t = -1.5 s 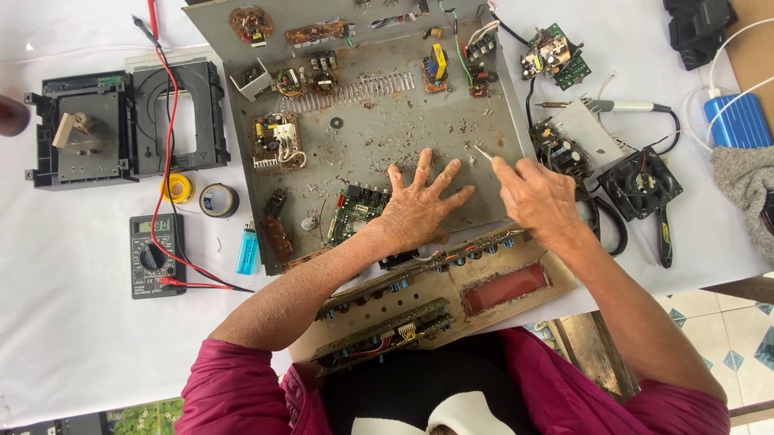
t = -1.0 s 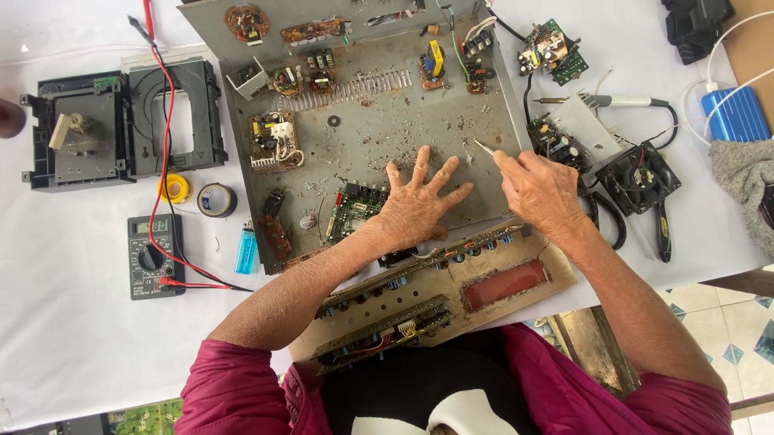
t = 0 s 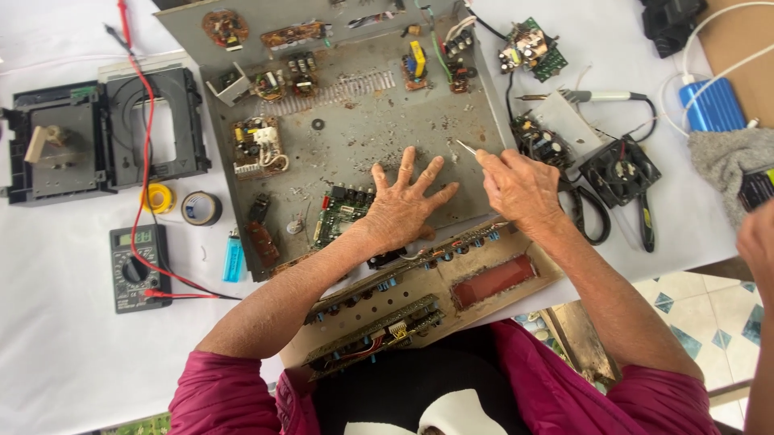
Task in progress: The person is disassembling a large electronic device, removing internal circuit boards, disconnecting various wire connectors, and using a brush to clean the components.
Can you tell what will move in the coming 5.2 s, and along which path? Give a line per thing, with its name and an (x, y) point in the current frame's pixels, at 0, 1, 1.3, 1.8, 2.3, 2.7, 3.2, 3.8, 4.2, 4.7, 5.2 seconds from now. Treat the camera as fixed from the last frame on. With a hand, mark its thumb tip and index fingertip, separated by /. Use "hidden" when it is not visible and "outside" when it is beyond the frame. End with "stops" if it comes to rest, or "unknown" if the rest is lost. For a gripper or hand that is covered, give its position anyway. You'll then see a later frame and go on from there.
thin metal scraper tool: (469, 149) (470, 149) (472, 149) (469, 148) (461, 152) (460, 149) (438, 156) (438, 154) (430, 153) (435, 161) (424, 154)
right hand: (489, 172)/(478, 156) (490, 171)/(479, 154) (490, 172)/(479, 154) (486, 171)/(476, 156) (484, 174)/(473, 159) (484, 169)/(472, 157) (468, 167)/(452, 158) (464, 166)/(448, 155) (460, 167)/(442, 157) (460, 171)/(447, 162) (450, 165)/(432, 156)

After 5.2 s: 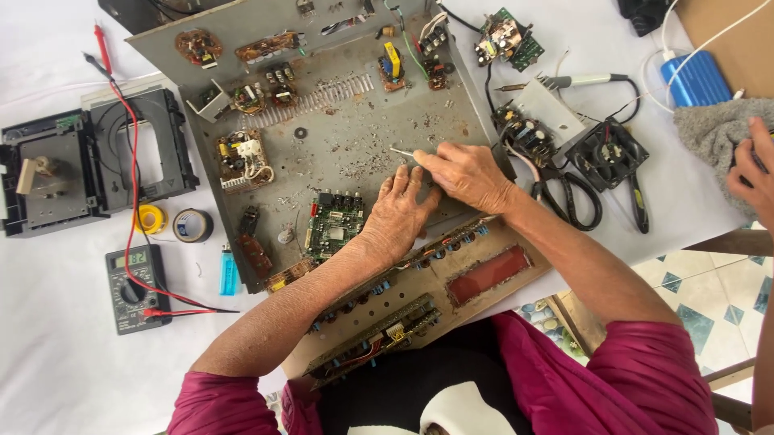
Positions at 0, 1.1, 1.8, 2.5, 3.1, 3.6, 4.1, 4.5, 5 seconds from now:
thin metal scraper tool: (406, 153) (417, 161) (417, 169) (445, 155) (460, 141) (463, 120) (482, 121) (428, 145) (457, 167)
left hand: (420, 236)/(437, 192) (422, 237)/(439, 195) (424, 235)/(441, 195) (422, 237)/(439, 194) (421, 235)/(436, 194) (421, 235)/(436, 194) (423, 231)/(433, 196) (426, 143)/(460, 155) (469, 158)/(477, 182)
right hand: (433, 162)/(414, 155) (444, 170)/(426, 161) (442, 176)/(425, 168) (465, 167)/(452, 160) (479, 154)/(463, 142) (480, 136)/(463, 125) (491, 131)/(491, 119) (448, 180)/(446, 157) (473, 153)/(469, 144)

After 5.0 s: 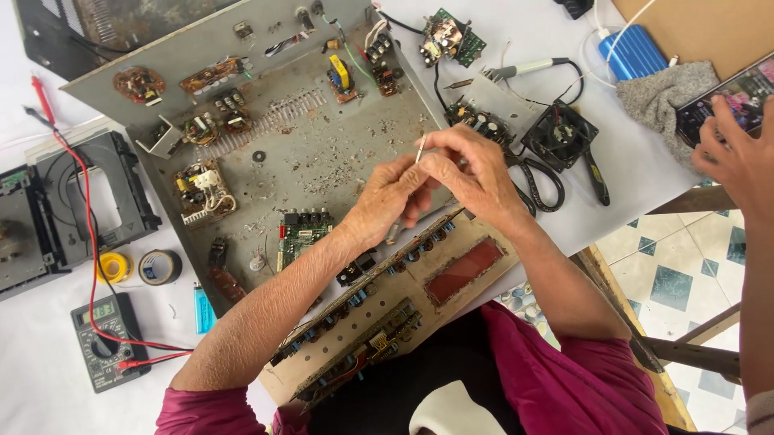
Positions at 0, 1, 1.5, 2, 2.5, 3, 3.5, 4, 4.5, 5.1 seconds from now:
thin metal scraper tool: (415, 169) (391, 202) (391, 212) (393, 231) (397, 234) (413, 251) (419, 291) (404, 295) (397, 302) (394, 305)
black-handled paintbrush: (596, 176) (596, 176) (599, 168) (634, 154) (626, 133) (514, 157) (508, 157) (283, 166) (291, 127) (368, 136)
front panel with red display window: (398, 302) (398, 302) (398, 302) (398, 302) (398, 302) (400, 300) (401, 326) (394, 331) stops
left hand: (426, 159)/(438, 180) (386, 219)/(372, 226) (387, 229)/(375, 226) (388, 244)/(378, 240) (387, 244)/(380, 242) (401, 265)/(404, 248) (396, 289)/(399, 286) (392, 303)/(390, 294) (393, 308)/(382, 292) (386, 308)/(376, 299)
right hand: (426, 154)/(422, 145) (605, 178)/(610, 154) (598, 179)/(606, 177) (647, 156)/(652, 155) (659, 143)/(665, 129) (522, 144)/(524, 140) (529, 135)/(527, 140) (291, 167)/(283, 163) (297, 124)/(299, 121) (360, 108)/(370, 119)

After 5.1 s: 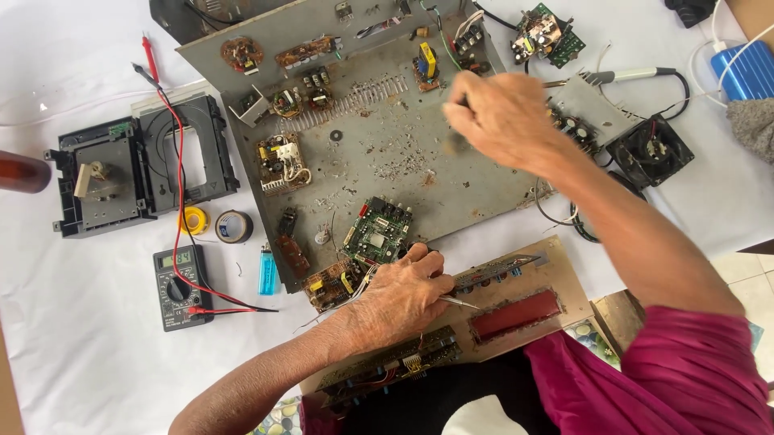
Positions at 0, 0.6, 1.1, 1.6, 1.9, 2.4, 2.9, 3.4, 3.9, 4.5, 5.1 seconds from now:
thin metal scraper tool: (455, 301) (457, 302) (454, 298) (453, 298) (453, 297) (455, 297) (462, 317) (450, 343) (442, 356) (451, 365) (437, 351)
black-handled paintbrush: (458, 127) (537, 82) (415, 70) (423, 98) (411, 83) (451, 104) (498, 111) (560, 155) (534, 164) (523, 228) (516, 235)
front panel with red display window: (446, 327) (444, 326) (443, 326) (443, 327) (443, 326) (444, 327) (447, 334) (450, 336) (449, 339) (453, 349) (443, 345)
green circuit board with black jacks: (379, 231) (377, 231) (376, 231) (377, 230) (376, 230) (375, 230) (378, 233) (387, 239) (389, 242) stops
left hand: (446, 302)/(437, 292) (440, 304)/(437, 292) (442, 304)/(437, 293) (442, 302)/(436, 290) (442, 303)/(437, 291) (443, 303)/(438, 290) (452, 307)/(442, 297) (429, 311)/(438, 309) (420, 318)/(435, 316) (423, 325)/(439, 328) (421, 319)/(427, 323)
right hand: (454, 98)/(460, 111) (550, 67)/(544, 77) (428, 57)/(425, 70) (425, 81)/(432, 85) (404, 78)/(403, 87) (445, 90)/(449, 102) (506, 94)/(509, 101) (562, 135)/(565, 146) (539, 154)/(540, 159) (533, 224)/(525, 222) (530, 231)/(525, 234)

